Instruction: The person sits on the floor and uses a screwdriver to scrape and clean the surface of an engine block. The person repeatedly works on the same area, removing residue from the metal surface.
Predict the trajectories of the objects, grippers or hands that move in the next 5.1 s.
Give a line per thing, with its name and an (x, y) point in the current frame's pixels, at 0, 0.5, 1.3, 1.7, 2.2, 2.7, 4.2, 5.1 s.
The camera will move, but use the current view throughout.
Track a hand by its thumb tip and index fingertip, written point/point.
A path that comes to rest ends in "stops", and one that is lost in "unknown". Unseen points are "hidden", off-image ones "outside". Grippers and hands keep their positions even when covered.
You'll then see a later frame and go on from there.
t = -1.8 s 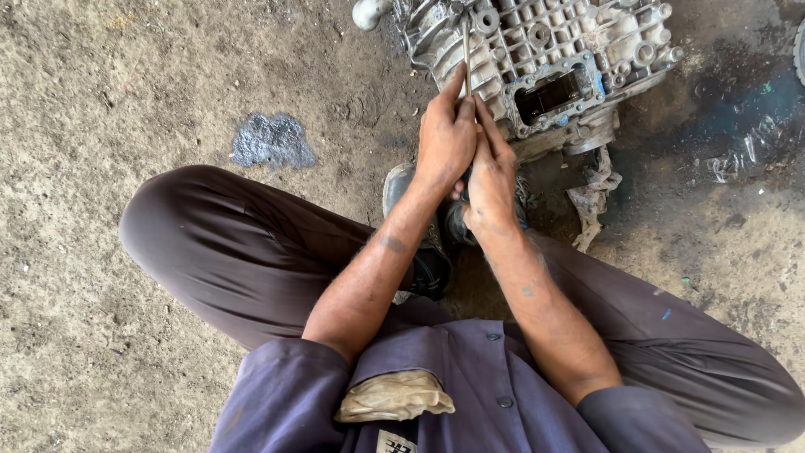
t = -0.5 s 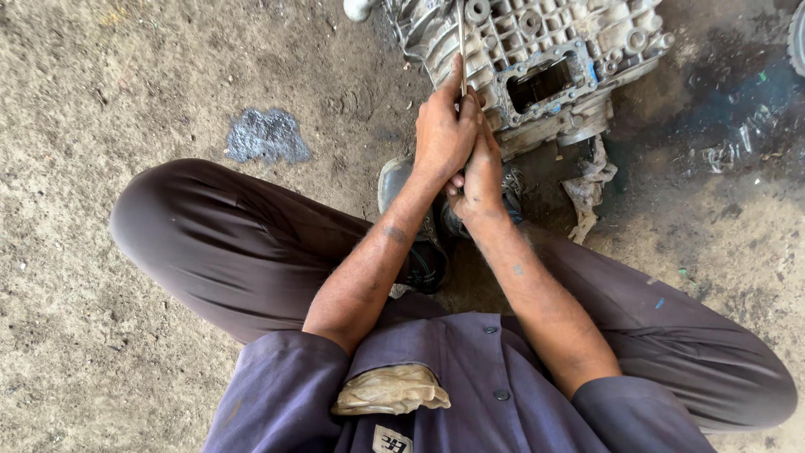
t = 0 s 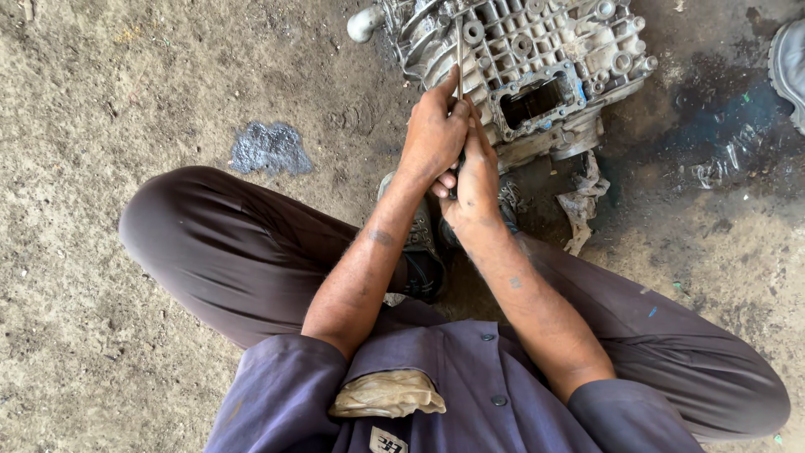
green-handled screwdriver: (459, 111) (456, 107) (451, 100) (446, 99) (449, 125) (475, 135) (465, 132) (460, 152)
left hand: (464, 107)/(453, 68) (462, 112)/(460, 79) (462, 86)/(462, 55) (459, 75)/(461, 56) (462, 96)/(458, 65) (474, 108)/(465, 82) (465, 121)/(463, 108) (464, 125)/(459, 107)
right hand: (479, 124)/(464, 99) (442, 107)/(422, 122) (436, 125)/(434, 91) (426, 108)/(426, 82) (427, 126)/(431, 105) (471, 137)/(461, 108) (448, 185)/(464, 150) (469, 165)/(456, 180)

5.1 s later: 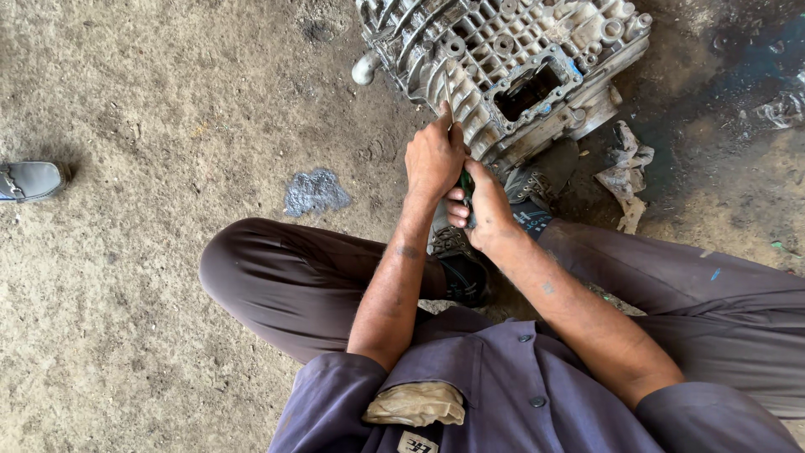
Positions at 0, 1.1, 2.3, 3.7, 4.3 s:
green-handled screwdriver: (458, 151) (458, 158) (496, 162) (503, 159) (552, 189)
left hand: (455, 126)/(450, 112) (456, 137)/(455, 130) (478, 129)/(480, 121) (490, 137)/(492, 150) (449, 134)/(441, 141)
right hand: (467, 160)/(457, 177) (463, 173)/(451, 172) (487, 185)/(490, 164) (501, 186)/(508, 158) (568, 175)/(565, 178)

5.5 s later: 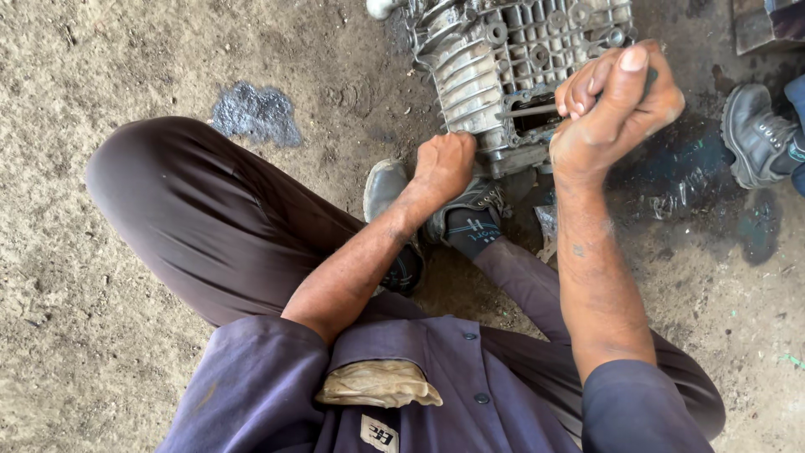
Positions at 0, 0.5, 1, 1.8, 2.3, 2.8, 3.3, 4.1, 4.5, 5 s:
green-handled screwdriver: (572, 104) (571, 90) (567, 91) (578, 85) (596, 81) (586, 72) (584, 64) (578, 81) (581, 70) (574, 73)
left hand: (464, 156)/(462, 155) (479, 157)/(464, 154) (480, 156)/(463, 152) (477, 159)/(460, 159) (480, 160)/(461, 158) (547, 98)/(546, 83) (541, 89)/(529, 80) (543, 102)/(547, 88) (548, 96)/(553, 79) (543, 95)/(544, 84)
right hand: (641, 58)/(600, 94) (613, 45)/(575, 77) (611, 46)/(573, 79) (648, 47)/(593, 64) (721, 24)/(644, 50) (715, 8)/(642, 39) outside/(625, 36) (704, 12)/(631, 44) (717, 1)/(642, 36) outside/(623, 33)

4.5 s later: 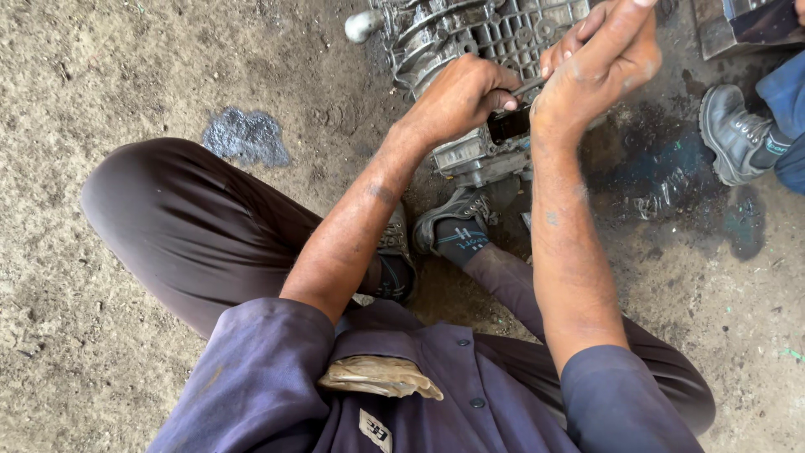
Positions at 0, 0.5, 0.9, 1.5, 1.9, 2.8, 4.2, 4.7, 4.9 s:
green-handled screwdriver: (541, 81) (534, 83) (527, 84) (529, 85) (531, 85) (541, 104) (519, 115) (519, 116) (529, 116)
left hand: (515, 106)/(519, 90) (510, 105)/(511, 95) (505, 104)/(507, 97) (507, 106)/(510, 93) (509, 106)/(513, 94) (509, 120)/(513, 107) (495, 128)/(499, 119) (492, 126)/(499, 116) (473, 134)/(501, 122)
right hand: (648, 13)/(590, 47) (626, 13)/(573, 45) (625, 10)/(570, 44) (622, 14)/(567, 50) (624, 10)/(571, 46) (620, 63)/(572, 86) (547, 72)/(528, 108) (569, 63)/(548, 104) (592, 58)/(567, 107)

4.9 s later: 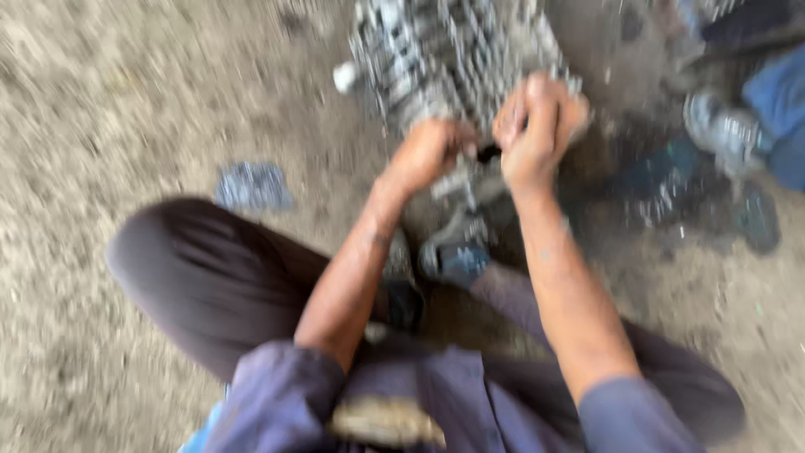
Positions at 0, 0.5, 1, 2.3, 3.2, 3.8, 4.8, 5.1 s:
green-handled screwdriver: (501, 136) (520, 145) (499, 147) (505, 186) (487, 195) (459, 211) (457, 192) (457, 195)
left hand: (456, 159)/(480, 145) (416, 100)/(420, 116) (497, 197)/(462, 148) (490, 184)/(498, 157) (475, 192)/(485, 175) (443, 187)/(452, 151) (457, 170)/(448, 134) (458, 174)/(450, 135)
right hand: (540, 80)/(528, 124) (577, 117)/(557, 148) (552, 121)/(531, 157) (543, 190)/(528, 202) (528, 206)/(509, 189) (468, 217)/(457, 220) (468, 192)/(457, 197) (465, 198)/(452, 197)

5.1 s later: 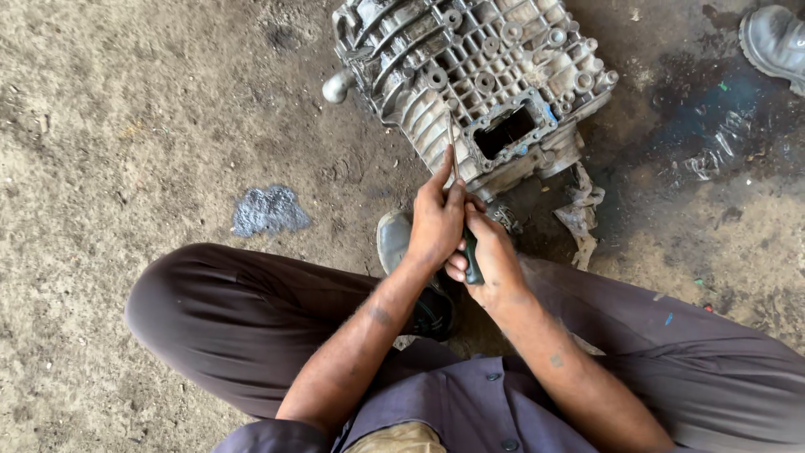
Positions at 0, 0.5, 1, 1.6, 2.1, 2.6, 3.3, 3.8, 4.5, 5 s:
green-handled screwdriver: (462, 201) (463, 195) (459, 190) (459, 186) (459, 186) (464, 189) (462, 175) (500, 169) (465, 76) (457, 64)
left hand: (459, 179)/(445, 137) (460, 171)/(446, 132) (456, 162)/(444, 124) (454, 159)/(441, 121) (453, 159)/(437, 123) (457, 151)/(439, 121) (452, 147)/(433, 122) (483, 180)/(457, 135) (446, 91)/(472, 76) (449, 93)/(456, 93)
right hand: (471, 203)/(457, 204) (471, 196)/(460, 205) (468, 184)/(459, 189) (469, 184)/(458, 191) (465, 186)/(455, 190) (467, 178)/(452, 181) (469, 206)/(470, 172) (514, 196)/(529, 173) (459, 65)/(466, 38) (452, 46)/(471, 23)

